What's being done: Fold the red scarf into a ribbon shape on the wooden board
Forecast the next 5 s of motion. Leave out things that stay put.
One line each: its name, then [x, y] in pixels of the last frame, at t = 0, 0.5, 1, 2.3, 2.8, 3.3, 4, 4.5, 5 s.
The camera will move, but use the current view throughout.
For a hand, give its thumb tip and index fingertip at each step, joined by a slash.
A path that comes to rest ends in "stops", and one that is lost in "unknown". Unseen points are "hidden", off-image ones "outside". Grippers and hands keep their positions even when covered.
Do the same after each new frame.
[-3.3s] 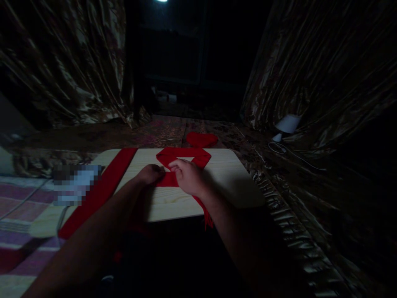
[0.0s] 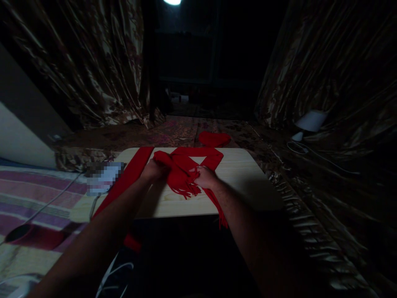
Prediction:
left hand: [170, 168]/[163, 166] [176, 172]/[177, 172] [160, 176]/[163, 176] [167, 183]/[169, 181] [169, 181]/[171, 183] [168, 181]/[163, 184] [134, 196]/[132, 202] [152, 182]/[150, 185] [165, 171]/[164, 163]

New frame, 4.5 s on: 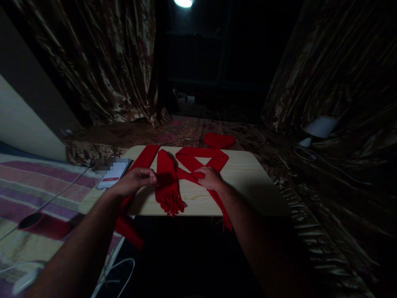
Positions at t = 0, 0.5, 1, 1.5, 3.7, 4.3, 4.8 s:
red fringed scarf: [193, 170] [192, 169] [189, 167] [186, 169] [183, 162] stops
left hand: [159, 180]/[156, 183] [171, 169]/[169, 162] [167, 168]/[160, 159] [166, 167]/[155, 158] [137, 140]/[141, 141] unknown
right hand: [199, 180]/[193, 172] [199, 180]/[194, 172] [194, 172]/[191, 169] [176, 173]/[178, 172] [169, 169]/[170, 170] [178, 161]/[180, 161] [172, 183]/[170, 181]

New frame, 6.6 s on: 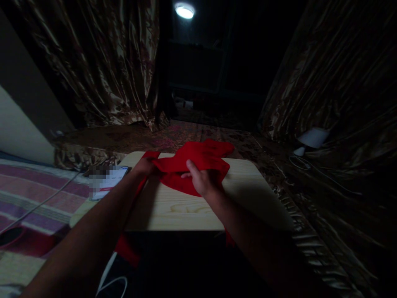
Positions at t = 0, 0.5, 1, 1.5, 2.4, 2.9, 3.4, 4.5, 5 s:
red fringed scarf: [190, 170] [194, 184] [194, 183] [193, 183] [191, 182] stops
left hand: [159, 165]/[160, 163] [155, 167]/[153, 167] [166, 172]/[165, 163] [163, 169]/[161, 161] [163, 172]/[160, 165] [162, 169]/[159, 163] stops
right hand: [186, 162]/[182, 165] [175, 211]/[176, 212] [179, 206]/[182, 183] [180, 201]/[178, 191] [171, 197]/[176, 193] [177, 195]/[177, 193] [182, 197]/[183, 196] [177, 199]/[185, 194] [175, 203]/[177, 195]

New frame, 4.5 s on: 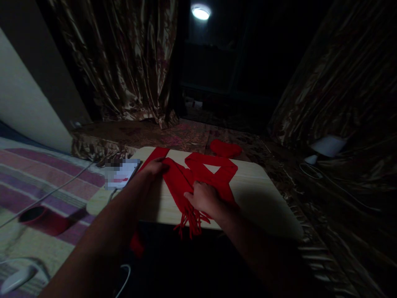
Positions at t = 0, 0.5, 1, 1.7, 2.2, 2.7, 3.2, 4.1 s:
left hand: [169, 167]/[166, 157] [170, 167]/[166, 158] [170, 166]/[167, 158] [170, 166]/[166, 158] [170, 166]/[166, 158] [170, 168]/[166, 158] [169, 170]/[160, 158] [188, 179]/[186, 171]
right hand: [185, 195]/[192, 191] [183, 199]/[185, 192] [181, 199]/[184, 191] [207, 233]/[204, 226] [197, 235]/[188, 230] [211, 196]/[208, 199] [237, 183]/[235, 184] [237, 182]/[235, 183]

